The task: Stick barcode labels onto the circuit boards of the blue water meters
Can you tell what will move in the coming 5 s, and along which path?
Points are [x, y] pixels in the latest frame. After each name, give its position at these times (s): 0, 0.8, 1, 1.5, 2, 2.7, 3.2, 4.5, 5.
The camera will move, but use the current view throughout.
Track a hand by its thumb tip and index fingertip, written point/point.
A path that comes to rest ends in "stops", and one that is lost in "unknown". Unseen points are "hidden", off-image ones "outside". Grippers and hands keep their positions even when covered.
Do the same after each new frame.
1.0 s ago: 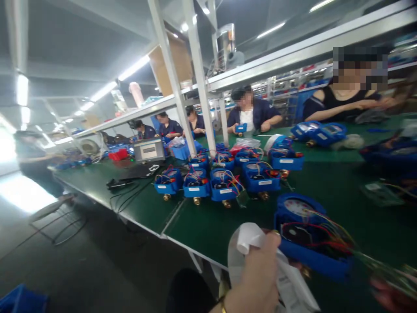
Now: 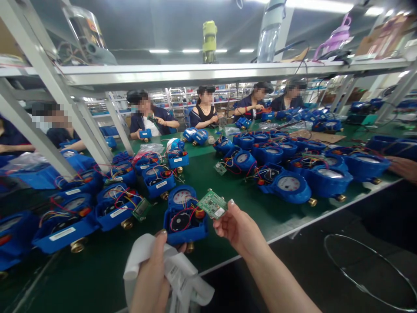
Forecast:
white barcode label strip: [171, 268] [149, 303] outside outside outside outside outside outside outside
blue water meter with circuit board: [185, 217] [185, 219] [187, 219] [191, 222] stops
left hand: [169, 230]/[158, 234] [150, 267]/[151, 260] [144, 283]/[145, 275] [129, 309]/[138, 297] outside/[135, 302] outside/[152, 305] outside outside outside
right hand: [229, 200]/[216, 218] [218, 255]/[210, 234] [218, 257]/[212, 234] [221, 265]/[223, 231] outside outside outside unknown

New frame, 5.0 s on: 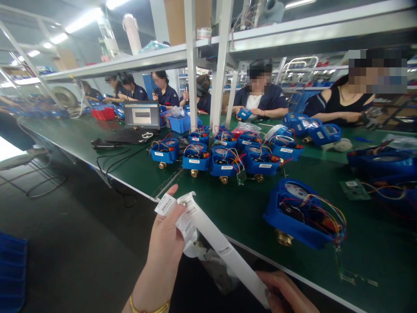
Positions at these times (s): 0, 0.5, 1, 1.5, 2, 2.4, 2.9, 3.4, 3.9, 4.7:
white barcode label strip: [208, 233] [215, 237] [236, 249] [220, 250] [210, 252] [213, 254] [204, 254] [203, 256] [214, 251] [216, 253]
left hand: [188, 205]/[174, 187] [192, 205]/[178, 187] [236, 254]/[230, 248] [194, 225]/[205, 229] [199, 225]/[209, 229] [218, 245]/[228, 230] [186, 213]/[196, 199] [181, 208]/[193, 199] [211, 230]/[233, 227] [209, 223]/[225, 212]

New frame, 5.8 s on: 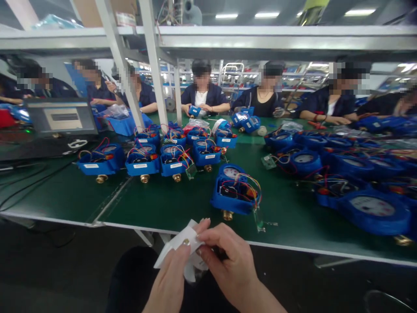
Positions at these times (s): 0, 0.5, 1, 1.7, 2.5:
white barcode label strip: [184, 248] [196, 233] [204, 229] [223, 230] [227, 228]
blue water meter with circuit board: [234, 190] [234, 190] [236, 187] [240, 180] [240, 181]
small barcode label: hidden [210, 241] [242, 217] [248, 191] [250, 190]
right hand: [201, 244]/[198, 244] [222, 240]/[221, 244] [251, 220]/[248, 222] [256, 191]/[253, 193] [246, 190]/[255, 192]

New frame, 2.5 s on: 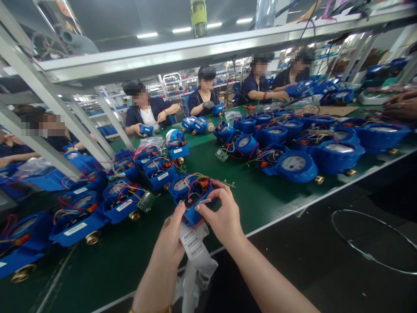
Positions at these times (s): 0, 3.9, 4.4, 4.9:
white barcode label strip: [194, 256] hidden hidden outside
blue water meter with circuit board: [193, 197] [47, 285] stops
small barcode label: [203, 203] [46, 294] stops
right hand: [200, 204]/[208, 202] [250, 203]/[243, 202] [244, 230]/[242, 225] [246, 258]/[242, 259]

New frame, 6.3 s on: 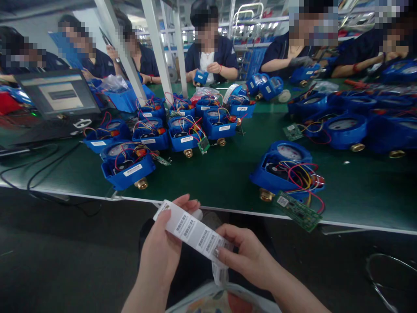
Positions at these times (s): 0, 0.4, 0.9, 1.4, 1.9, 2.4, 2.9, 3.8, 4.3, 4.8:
white barcode label strip: [194, 235] [200, 233] [205, 230] [214, 234] [210, 228] [212, 222] [223, 220] [227, 210] [235, 198] [256, 202]
blue water meter with circuit board: [285, 170] [285, 170] [285, 170] [285, 170] [285, 170] [285, 170] [285, 170] [285, 170] [284, 165] [297, 167]
small barcode label: hidden hidden hidden hidden hidden hidden hidden [249, 231] [276, 214] [320, 192]
left hand: [173, 205]/[187, 199] [180, 206]/[192, 202] [163, 202]/[175, 194] [205, 215]/[212, 218] [217, 221]/[220, 221] [217, 216]/[219, 218] [233, 214]/[231, 224] [228, 190]/[230, 190] [268, 155]/[258, 164] [278, 166]/[279, 176]
right hand: [214, 254]/[213, 252] [227, 251]/[219, 243] [251, 248]/[237, 235] [236, 243]/[228, 233] [230, 234]/[223, 231] [240, 239]/[229, 234] [250, 239]/[240, 234] [263, 230]/[262, 231] [292, 218]/[288, 218] [341, 192]/[329, 197]

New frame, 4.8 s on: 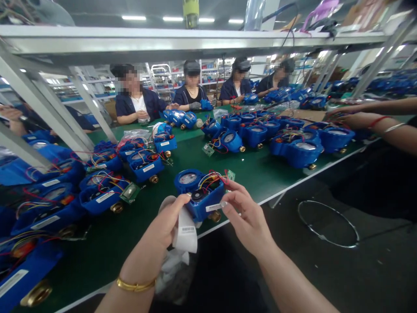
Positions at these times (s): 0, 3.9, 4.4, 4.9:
white barcode label strip: [182, 239] hidden [212, 237] hidden
blue water meter with circuit board: [201, 191] hidden [120, 226] [120, 226]
blue water meter with circuit board: [229, 142] [229, 155] [252, 185] [250, 182]
small barcode label: [214, 207] hidden [141, 218] [141, 218]
right hand: [223, 202]/[221, 208] [243, 155]/[226, 144] [284, 180]/[239, 167] [280, 187]/[243, 164]

